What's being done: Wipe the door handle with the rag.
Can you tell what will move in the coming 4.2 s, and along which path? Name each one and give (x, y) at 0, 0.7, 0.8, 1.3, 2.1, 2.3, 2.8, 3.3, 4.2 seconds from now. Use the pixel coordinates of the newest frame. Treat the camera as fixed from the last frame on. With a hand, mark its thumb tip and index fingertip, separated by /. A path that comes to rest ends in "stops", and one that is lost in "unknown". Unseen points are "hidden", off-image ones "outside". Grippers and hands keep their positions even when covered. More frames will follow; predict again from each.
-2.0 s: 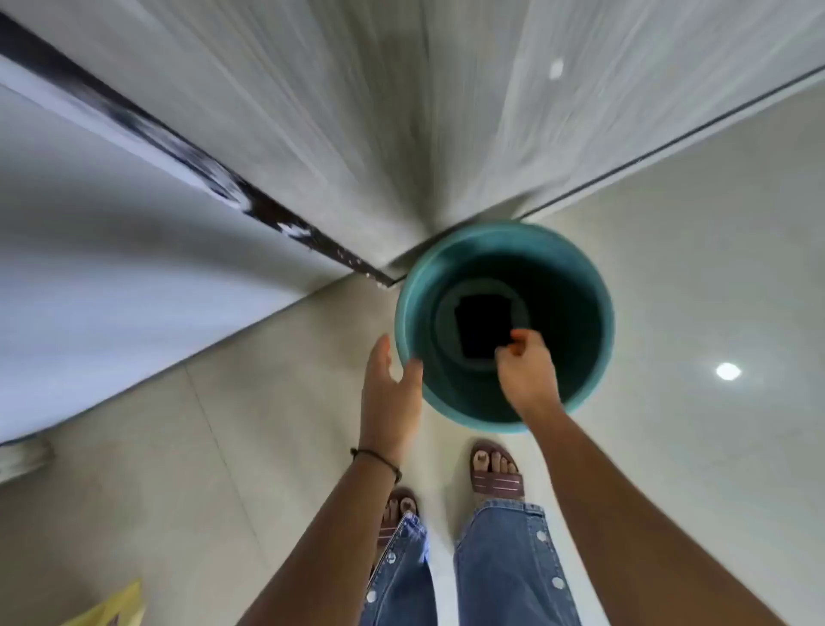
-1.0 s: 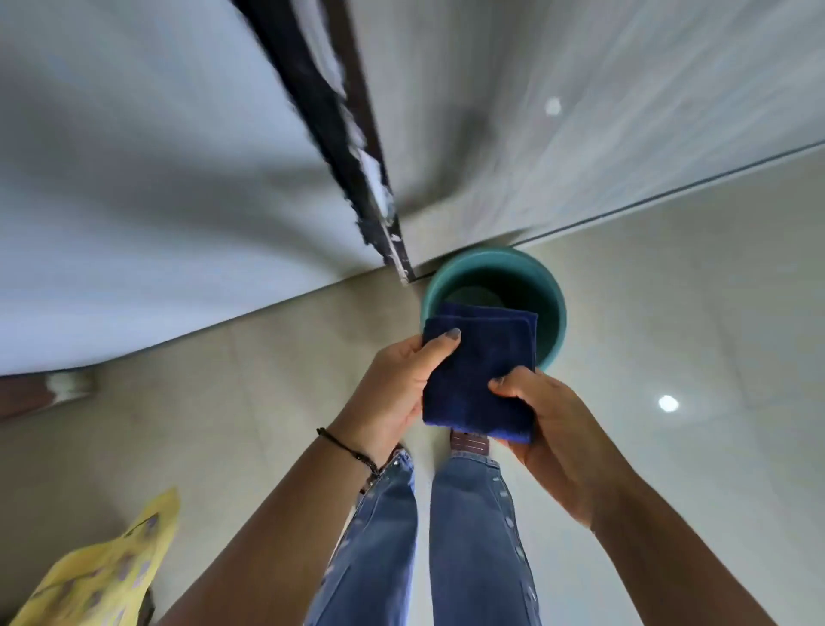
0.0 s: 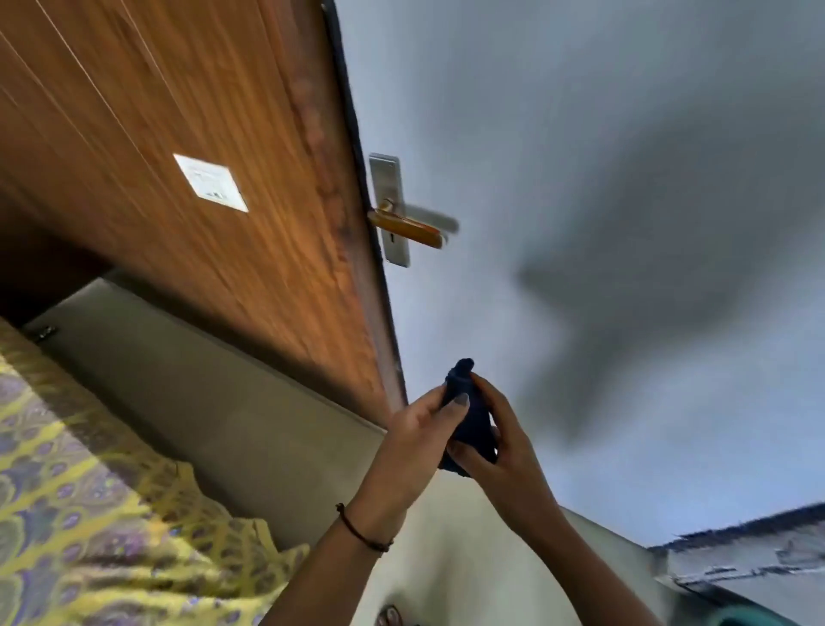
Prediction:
dark blue rag: (468, 418) (407, 200) (392, 200) (401, 226) (406, 227) (384, 222) (394, 227) (402, 225) (437, 232)
left hand: (467, 399)/(482, 387) (321, 187)/(299, 147) (323, 185)/(302, 141) (340, 183)/(302, 119) stops
right hand: (455, 447)/(462, 380) (398, 217)/(405, 165) (392, 215)/(394, 177) (399, 232)/(406, 210) (404, 230)/(408, 210) (382, 228)/(385, 207) (394, 236)/(398, 209) (396, 226)/(407, 212) (428, 235)/(432, 213)

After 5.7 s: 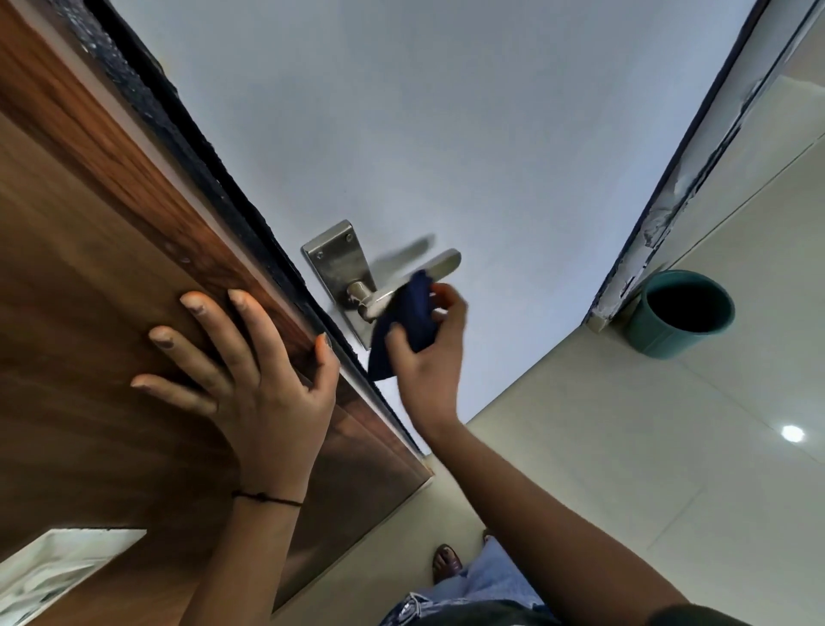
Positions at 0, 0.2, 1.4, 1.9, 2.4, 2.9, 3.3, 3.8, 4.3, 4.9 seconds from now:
dark blue rag: (404, 323) (414, 319) (453, 280) (385, 318) (347, 330) (367, 329) (435, 312) (423, 308) (446, 295) (407, 290)
right hand: (394, 328)/(430, 287) (411, 322)/(429, 281) (461, 281)/(468, 242) (393, 310)/(390, 285) (357, 327)/(360, 311) (376, 330)/(388, 307) (442, 309)/(465, 284) (432, 301)/(441, 272) (453, 289)/(460, 261) (425, 313)/(388, 274)

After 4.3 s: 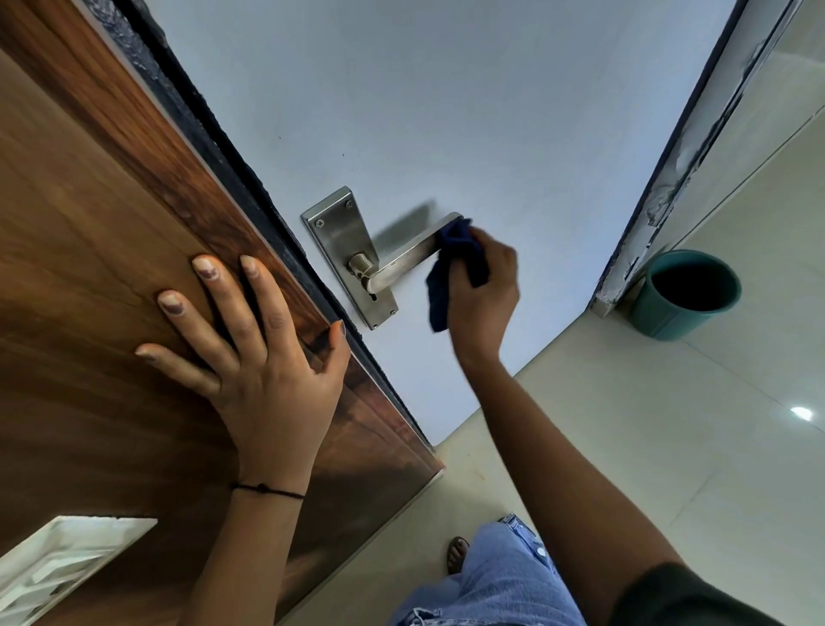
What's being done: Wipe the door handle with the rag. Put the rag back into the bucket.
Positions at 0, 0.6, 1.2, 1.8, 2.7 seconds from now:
dark blue rag: (454, 268) (414, 263) (478, 299) outside outside
left hand: (325, 312)/(228, 261) (328, 311)/(229, 260) (423, 301)/(365, 231) outside (820, 215)/(818, 211)
right hand: (462, 261)/(467, 233) (434, 286)/(394, 247) (481, 292)/(474, 254) outside outside

